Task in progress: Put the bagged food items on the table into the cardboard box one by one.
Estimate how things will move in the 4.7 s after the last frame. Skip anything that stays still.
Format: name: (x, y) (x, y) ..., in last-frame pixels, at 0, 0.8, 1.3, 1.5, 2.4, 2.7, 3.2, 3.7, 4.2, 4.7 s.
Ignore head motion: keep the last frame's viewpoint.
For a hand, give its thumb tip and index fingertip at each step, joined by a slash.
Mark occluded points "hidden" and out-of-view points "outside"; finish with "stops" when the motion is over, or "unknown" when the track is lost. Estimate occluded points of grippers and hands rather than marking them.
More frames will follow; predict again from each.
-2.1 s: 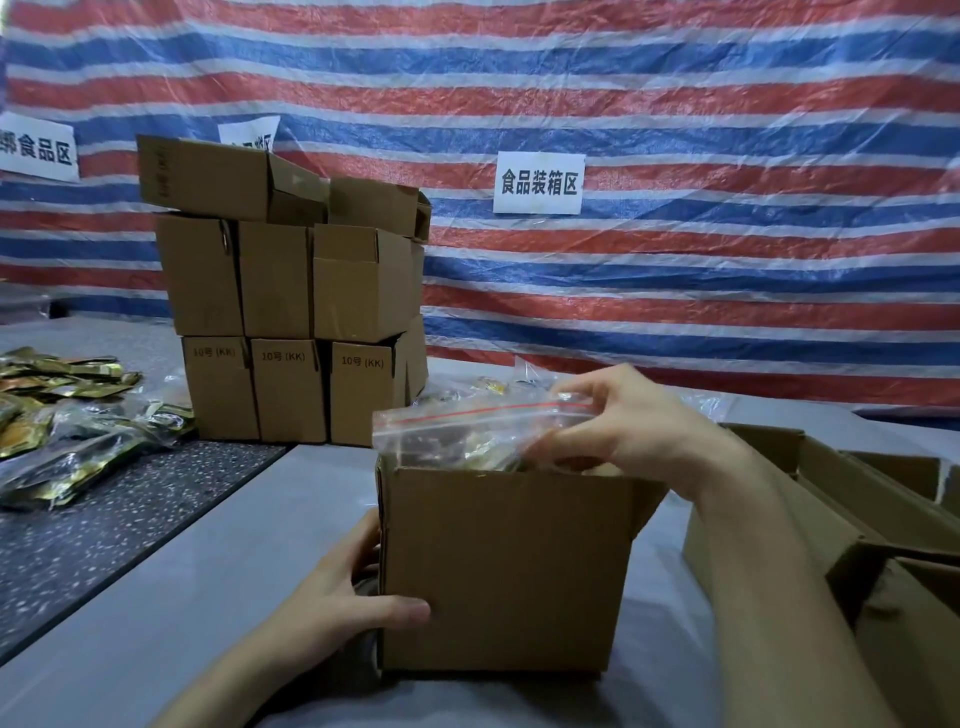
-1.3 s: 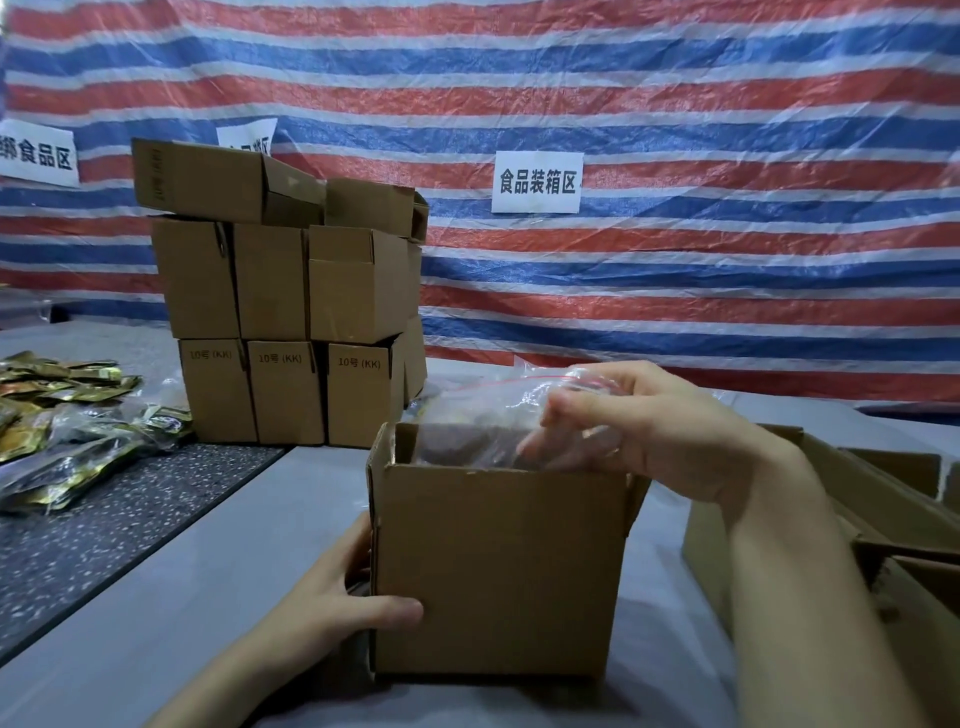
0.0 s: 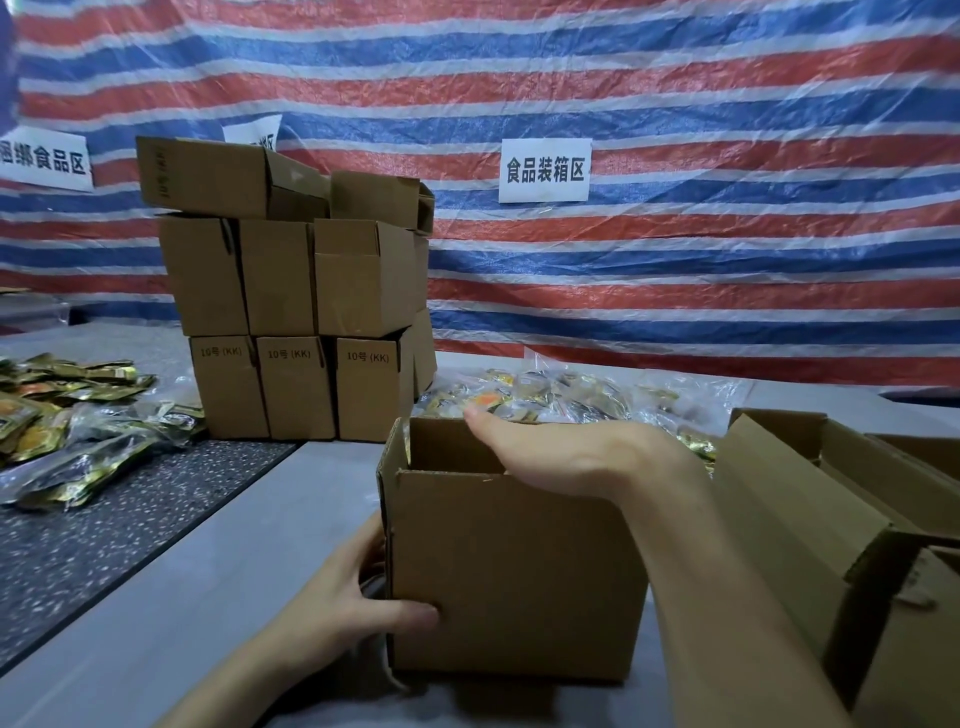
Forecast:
open cardboard box: (513, 558) (468, 515) (457, 511) (464, 510) (468, 516) (471, 520) (478, 522) (480, 526) (482, 526) (507, 542)
clear bag of food packets: hidden hidden hidden hidden (586, 498) (596, 505) (615, 502) (629, 504) (636, 441) (679, 320)
left hand: (443, 622)/(434, 525) (411, 582)/(394, 495) (404, 568)/(386, 484) (414, 571)/(391, 485) (413, 577)/(397, 490) (416, 581)/(404, 499) (423, 590)/(409, 504) (421, 593)/(409, 498) (426, 595)/(410, 492) (438, 619)/(424, 502)
right hand: (458, 407)/(481, 446) (622, 323)/(595, 339) (607, 448)/(576, 467) (598, 455)/(544, 476) (575, 473)/(583, 476) (586, 479)/(580, 469) (633, 451)/(627, 456) (622, 419)/(629, 416) (664, 358)/(665, 348) (786, 269)/(741, 246)

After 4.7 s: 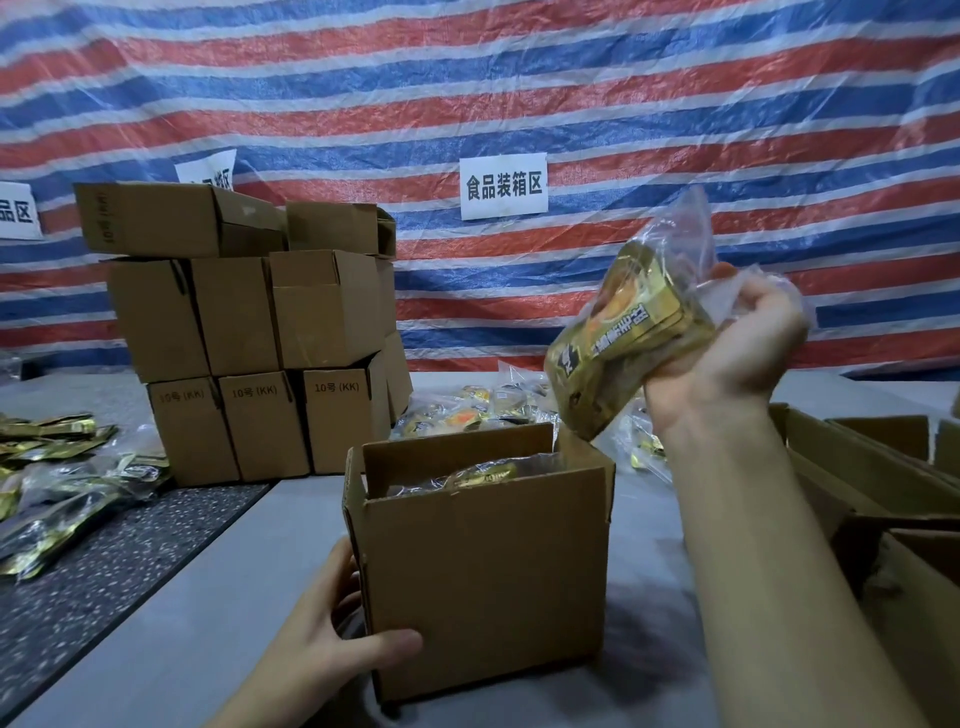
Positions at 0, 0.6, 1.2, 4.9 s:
open cardboard box: (486, 567) (497, 579) (506, 587) (745, 590)
clear bag of food packets: (633, 327) (554, 362) (513, 463) hidden
left hand: (419, 659)/(398, 535) (425, 657)/(409, 537) (430, 662)/(417, 538) unknown
right hand: (727, 271)/(683, 251) (578, 268)/(538, 237) (484, 429)/(468, 430) (567, 398)/(618, 449)

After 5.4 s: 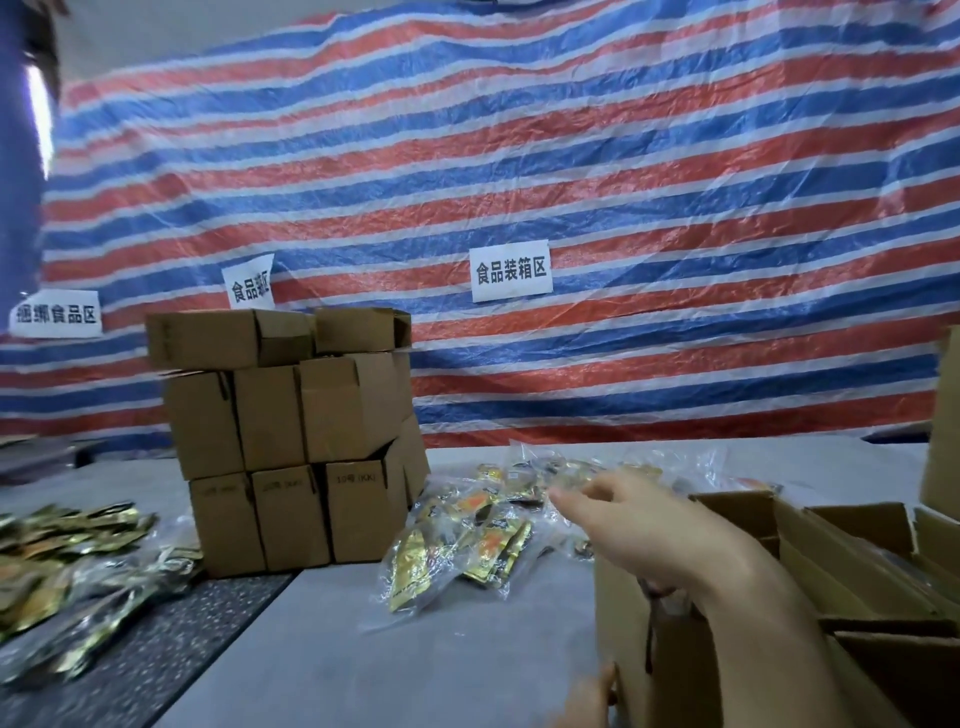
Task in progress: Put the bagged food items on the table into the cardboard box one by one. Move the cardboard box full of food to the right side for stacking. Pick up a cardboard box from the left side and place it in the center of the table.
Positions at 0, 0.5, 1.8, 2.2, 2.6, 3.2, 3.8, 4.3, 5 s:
open cardboard box: (660, 638) (685, 638) stops
open cardboard box: (353, 405) (353, 405) (374, 408) (400, 379) (430, 495) (396, 653) (378, 643) (367, 646) (368, 646)
right hand: (546, 479)/(569, 504) (523, 419)/(520, 423) (497, 423)/(487, 445) (488, 423)/(478, 442) (493, 445)/(530, 435) (477, 532)/(472, 537) (503, 611)/(487, 597) (481, 616)/(482, 601) (480, 602)/(490, 603)

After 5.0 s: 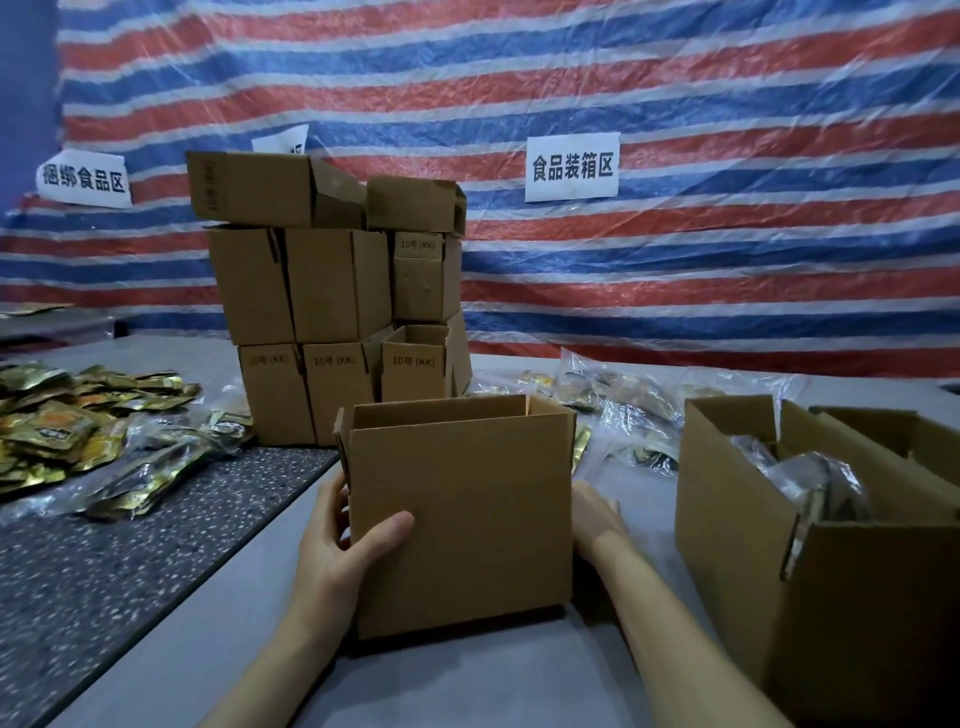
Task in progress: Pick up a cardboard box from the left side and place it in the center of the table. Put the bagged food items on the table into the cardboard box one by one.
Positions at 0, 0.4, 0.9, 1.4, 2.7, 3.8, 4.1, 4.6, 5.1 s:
open cardboard box: (461, 516) (469, 527) (469, 531) (467, 534) (511, 545) (510, 547) (511, 550) stops
clear bag of food packets: hidden hidden (607, 559) (614, 555) (679, 251) (661, 332) (662, 321) (502, 423) (511, 398)
left hand: (402, 525)/(375, 462) (404, 538)/(392, 481) (405, 540)/(398, 486) (407, 544)/(399, 491) (452, 569)/(427, 483) (457, 575)/(428, 489) (449, 583)/(428, 496) (459, 590)/(430, 504) (456, 585)/(434, 503)
right hand: (547, 495)/(552, 498) (570, 421)/(565, 431) (601, 506)/(608, 500) (606, 518)/(608, 516) (722, 257)/(699, 234) (642, 242)/(665, 153) (613, 289)/(584, 217) (515, 394)/(512, 394) (522, 373)/(533, 393)

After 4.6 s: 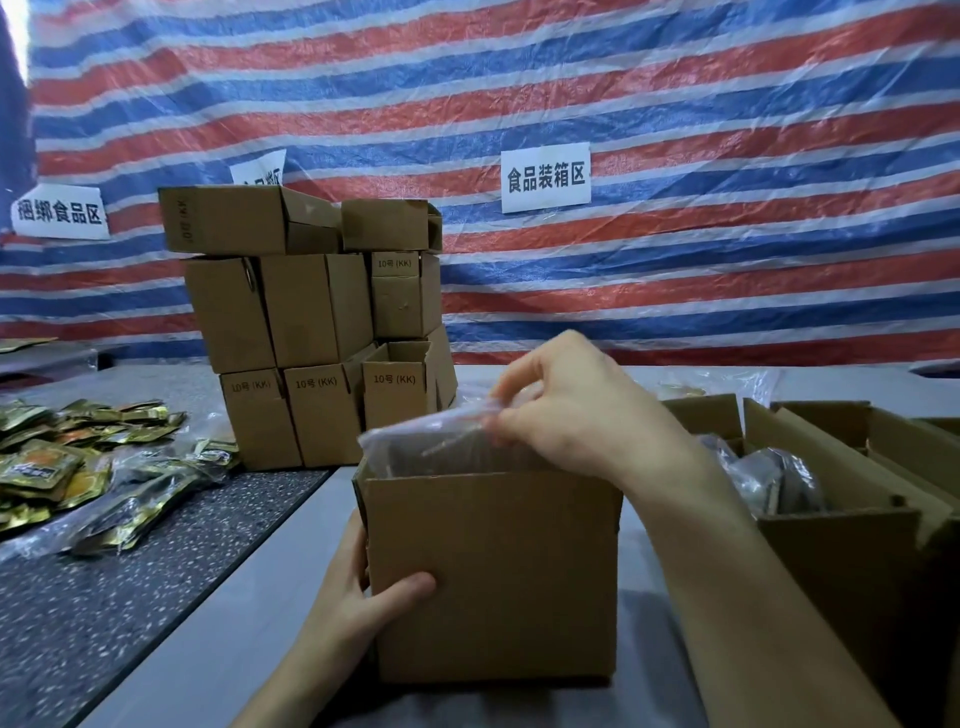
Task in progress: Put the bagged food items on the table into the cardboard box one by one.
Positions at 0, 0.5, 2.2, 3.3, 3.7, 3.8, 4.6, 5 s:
open cardboard box: (492, 564) (496, 563) (515, 574) (419, 521) (377, 511) (366, 511) (442, 531) (439, 534)
clear bag of food packets: (442, 447) (453, 426) hidden hidden hidden hidden hidden hidden
left hand: (439, 602)/(412, 520) (436, 597)/(416, 518) (456, 619)/(424, 511) (376, 543)/(324, 472) (358, 522)/(280, 476) (347, 511)/(270, 484) (395, 553)/(348, 477) (387, 550)/(356, 484)
right hand: (481, 410)/(478, 410) (486, 390)/(497, 408) (438, 435)/(465, 466) (548, 378)/(541, 389) (526, 534)/(499, 491) (508, 535)/(486, 486) (566, 449)/(560, 436) (547, 519)/(538, 524)

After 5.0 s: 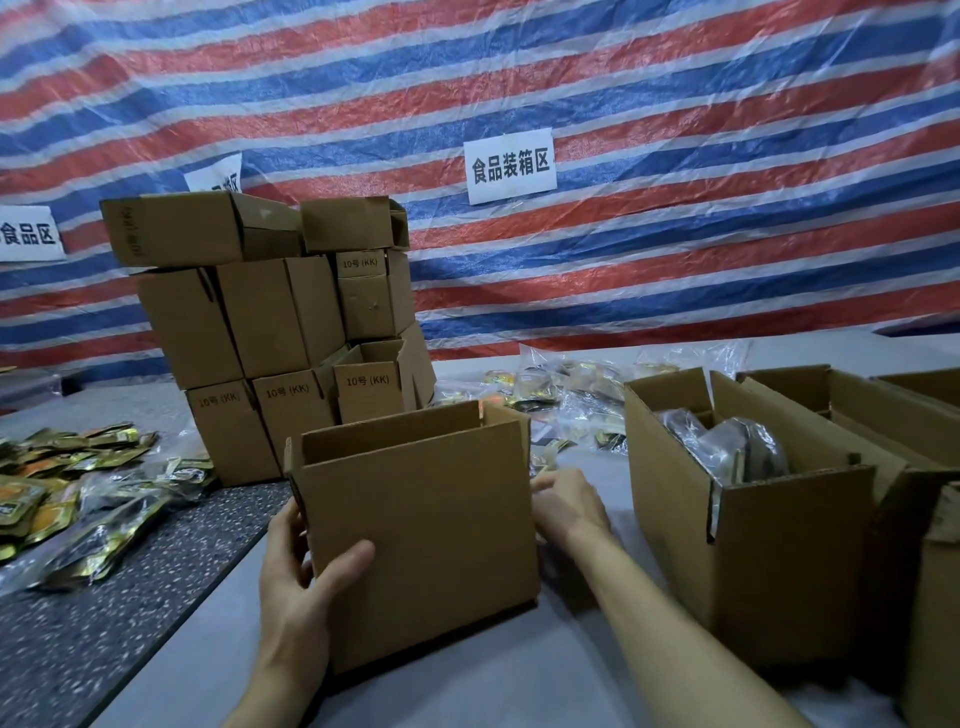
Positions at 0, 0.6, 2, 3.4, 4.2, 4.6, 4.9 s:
open cardboard box: (417, 533) (374, 522) (396, 529) (401, 531) (426, 536) (483, 544) (490, 549)
clear bag of food packets: hidden (533, 469) (542, 470) (526, 516) (540, 439) (552, 340) (567, 342)
left hand: (363, 554)/(329, 490) (329, 532)/(278, 493) (343, 538)/(303, 490) (342, 546)/(316, 497) (377, 567)/(354, 499) (433, 622)/(394, 508) (435, 615)/(402, 503)
right hand: (528, 507)/(520, 513) (498, 505)/(486, 464) (569, 439)/(559, 414) (545, 499)/(541, 504) (528, 398)/(531, 398) (594, 261)/(589, 265) (635, 205)/(627, 195)

